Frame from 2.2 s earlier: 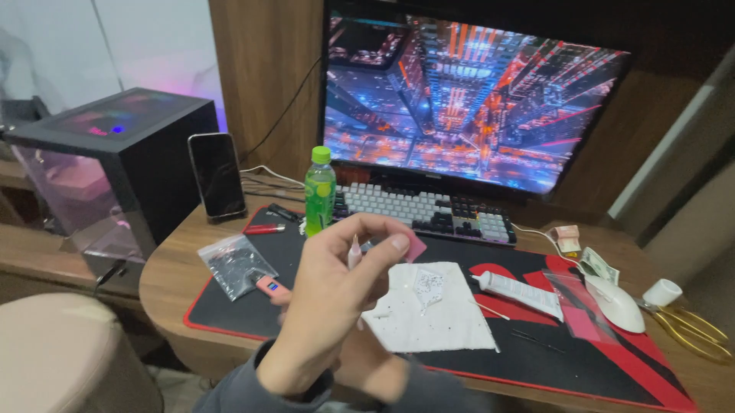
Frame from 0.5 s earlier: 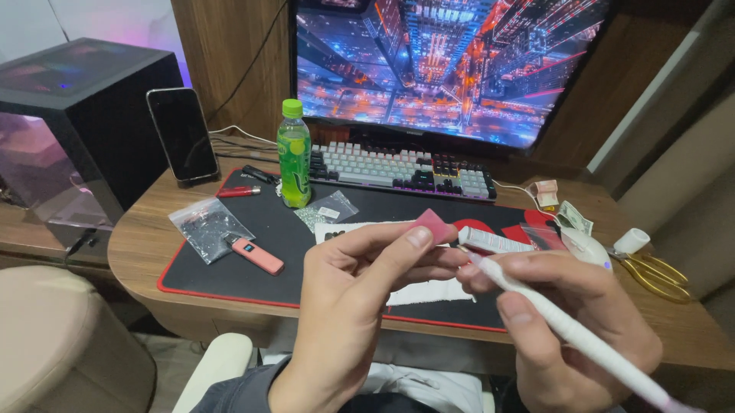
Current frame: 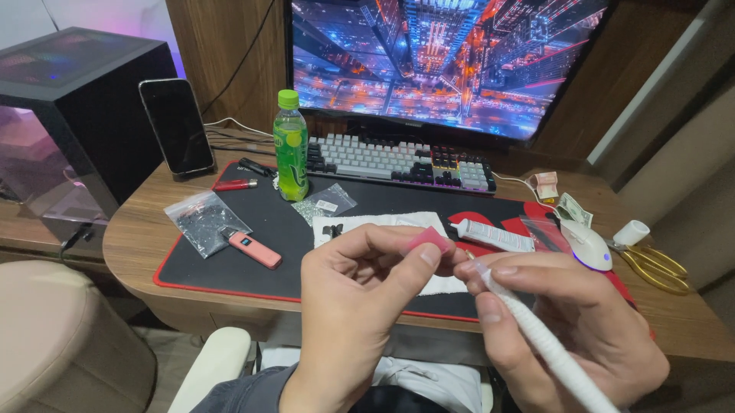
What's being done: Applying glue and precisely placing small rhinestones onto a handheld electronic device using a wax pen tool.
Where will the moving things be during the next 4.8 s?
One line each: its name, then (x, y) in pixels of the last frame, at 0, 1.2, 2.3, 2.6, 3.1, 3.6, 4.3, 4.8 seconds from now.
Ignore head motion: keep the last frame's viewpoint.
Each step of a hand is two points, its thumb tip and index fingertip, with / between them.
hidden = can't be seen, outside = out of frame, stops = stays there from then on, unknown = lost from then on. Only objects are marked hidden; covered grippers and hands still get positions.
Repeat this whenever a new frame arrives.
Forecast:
small pink wax square: (430, 242) (453, 250) (454, 252) (454, 251) (453, 250) (448, 246) (443, 243) (442, 243)
left hand: (434, 249)/(435, 247) (455, 264)/(455, 271) (457, 268)/(453, 273) (456, 266)/(454, 273) (456, 264)/(454, 266) (454, 258)/(463, 252) (450, 255)/(460, 247) (448, 254)/(457, 246)
right hand: (482, 295)/(505, 274) (489, 298)/(507, 289) (489, 299)/(504, 290) (490, 297)/(503, 288) (483, 291)/(498, 288) (478, 283)/(490, 277) (468, 276)/(482, 269) (469, 278)/(482, 270)

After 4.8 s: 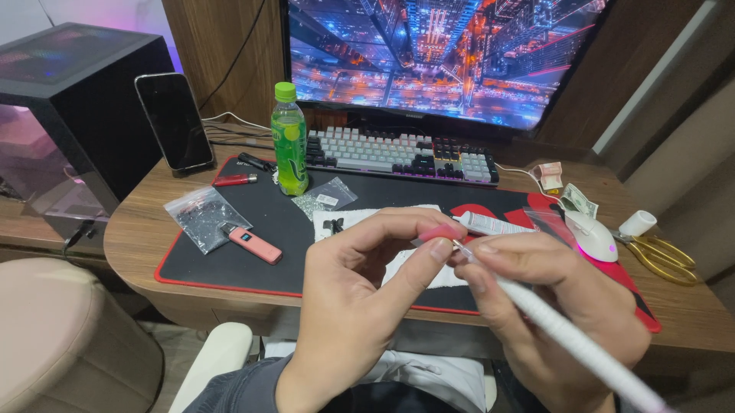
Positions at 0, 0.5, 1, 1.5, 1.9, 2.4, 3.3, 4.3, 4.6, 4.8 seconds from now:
small pink wax square: (439, 234) (436, 230) (436, 231) (437, 224) (432, 223) (438, 230) hidden (254, 199) stops
white wax pen with pink end: (554, 325) (558, 322) (559, 310) (556, 260) (527, 242) (501, 238) (464, 243) (565, 294) (565, 299) (563, 301)
left hand: (445, 246)/(454, 237) (445, 243)/(453, 234) (442, 240)/(446, 233) (441, 234)/(450, 228) (434, 233)/(446, 225) (439, 242)/(451, 234) (255, 200)/(253, 207) (445, 261)/(462, 262) (454, 279)/(464, 278) (455, 285)/(463, 283)
right hand: (468, 269)/(481, 261) (466, 264)/(478, 255) (466, 262)/(475, 249) (485, 241)/(479, 234) (491, 232)/(472, 239) (497, 231)/(483, 236) (457, 241)/(447, 241) (510, 293)/(501, 272) (506, 304)/(505, 284) (508, 306)/(503, 285)

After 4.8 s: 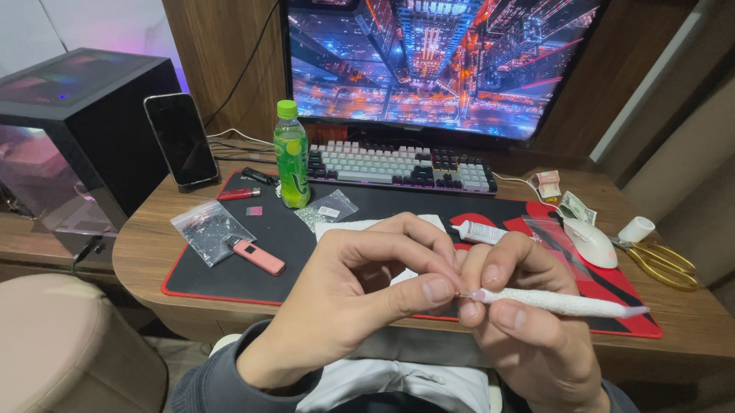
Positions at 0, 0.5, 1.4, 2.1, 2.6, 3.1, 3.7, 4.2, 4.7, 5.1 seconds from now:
white wax pen with pink end: (551, 303) (550, 303) (572, 236) (548, 218) (583, 260) (593, 303) (576, 303) (548, 253) (460, 212) (440, 211)
black rhinestone-decorated clip-like piece: (332, 239) (332, 239) (332, 239) (342, 239) (473, 222) (463, 256) (473, 269) (435, 246) (378, 282) (377, 277)
left hand: (446, 290)/(455, 287) (446, 289)/(453, 287) (233, 262)/(234, 251) (345, 256)/(336, 228) (447, 252)/(446, 183) (462, 294)/(454, 207) (471, 302)/(462, 222) (446, 271)/(435, 209) (384, 301)/(378, 262) (386, 305)/(380, 268)
right hand: (499, 309)/(495, 289) (498, 310)/(493, 290) (513, 223)/(508, 215) (496, 202)/(490, 199) (516, 191)/(485, 175) (486, 254)/(503, 213) (476, 251)/(495, 215) (474, 212)/(480, 181) (432, 219)/(424, 224) (414, 222)/(416, 224)

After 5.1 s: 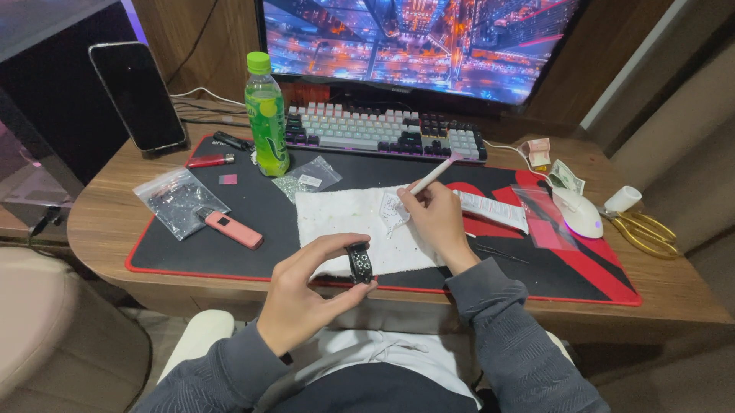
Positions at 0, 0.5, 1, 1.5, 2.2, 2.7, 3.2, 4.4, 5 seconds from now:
white wax pen with pink end: (428, 180) (426, 181) (426, 181) (426, 180) (428, 186) (440, 215) (425, 219) (416, 233) (416, 233)
black rhinestone-decorated clip-like piece: (359, 264) (358, 267) (358, 268) (358, 269) (353, 268) (357, 283) (357, 287) (360, 282) (360, 294)
white glue tube: (490, 210) (490, 210) (490, 210) (490, 210) (490, 210) (490, 210) (490, 210) (464, 206) (476, 180)
left hand: (371, 281)/(364, 243) (373, 285)/(366, 245) (372, 286)/(365, 245) (373, 286)/(365, 247) (372, 285)/(364, 244) (385, 307)/(371, 255) (391, 312)/(373, 259) (389, 309)/(374, 257) (393, 316)/(376, 262)
right hand: (400, 192)/(403, 194) (401, 192)/(403, 196) (400, 192)/(403, 197) (400, 193)/(403, 198) (403, 192)/(405, 197) (439, 195)/(423, 188) (439, 204)/(423, 200) (469, 205)/(472, 196) (479, 201)/(479, 164)

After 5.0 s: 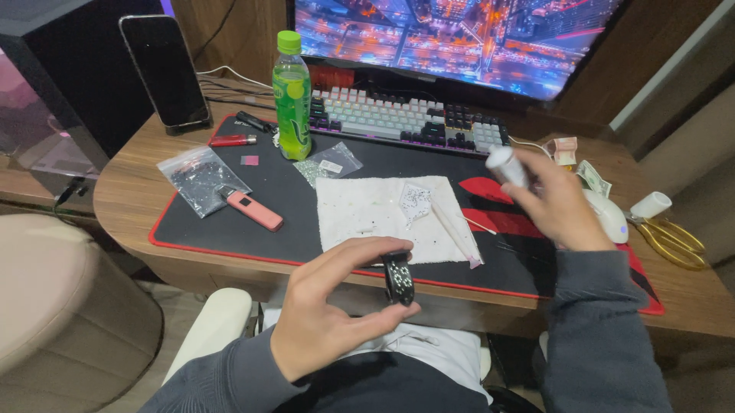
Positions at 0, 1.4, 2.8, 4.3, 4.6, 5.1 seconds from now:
black rhinestone-decorated clip-like piece: (399, 279) (395, 296) (383, 295) (378, 279) stops
white glue tube: (513, 172) (535, 271) (444, 284) (400, 264) (401, 260) (393, 259)
left hand: (418, 305)/(404, 249) (420, 335)/(393, 252) (410, 335)/(376, 252) (397, 309)/(377, 241) stops
right hand: (503, 195)/(505, 158) (488, 295)/(468, 258) (452, 297)/(437, 270) (436, 265)/(429, 252) stops

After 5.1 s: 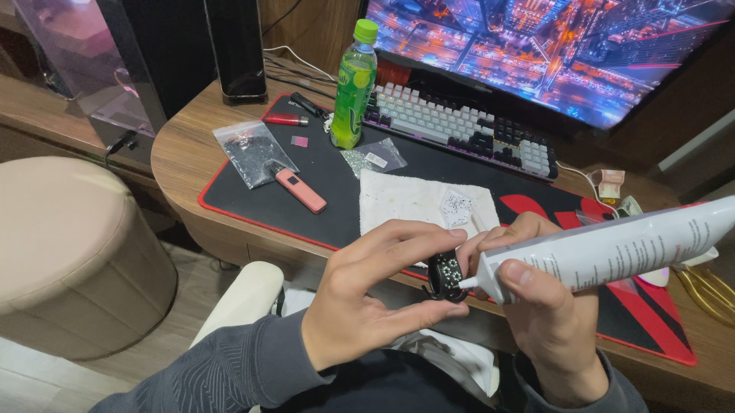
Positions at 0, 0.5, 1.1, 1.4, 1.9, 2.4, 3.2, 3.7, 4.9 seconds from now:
black rhinestone-decorated clip-like piece: (447, 276) (446, 276) (444, 275) (445, 276) (443, 275) (443, 276) (423, 246) (328, 196) (346, 216)
white glue tube: (609, 251) (604, 249) (604, 249) (603, 248) (602, 246) (601, 245) (593, 233) (447, 214) (431, 212)
left hand: (463, 311)/(455, 239) (462, 310)/(455, 240) (463, 309)/(455, 240) (463, 310)/(454, 241) (461, 309)/(454, 239) (460, 309)/(452, 241) (435, 280)/(425, 213) (337, 209)/(335, 175) (373, 256)/(366, 249)
right hand: (506, 267)/(493, 261) (507, 269)/(501, 270) (503, 267)/(505, 274) (502, 266)/(505, 273) (502, 265)/(503, 271) (501, 263)/(502, 269) (524, 231)/(498, 237) (390, 220)/(396, 248) (382, 228)/(388, 251)

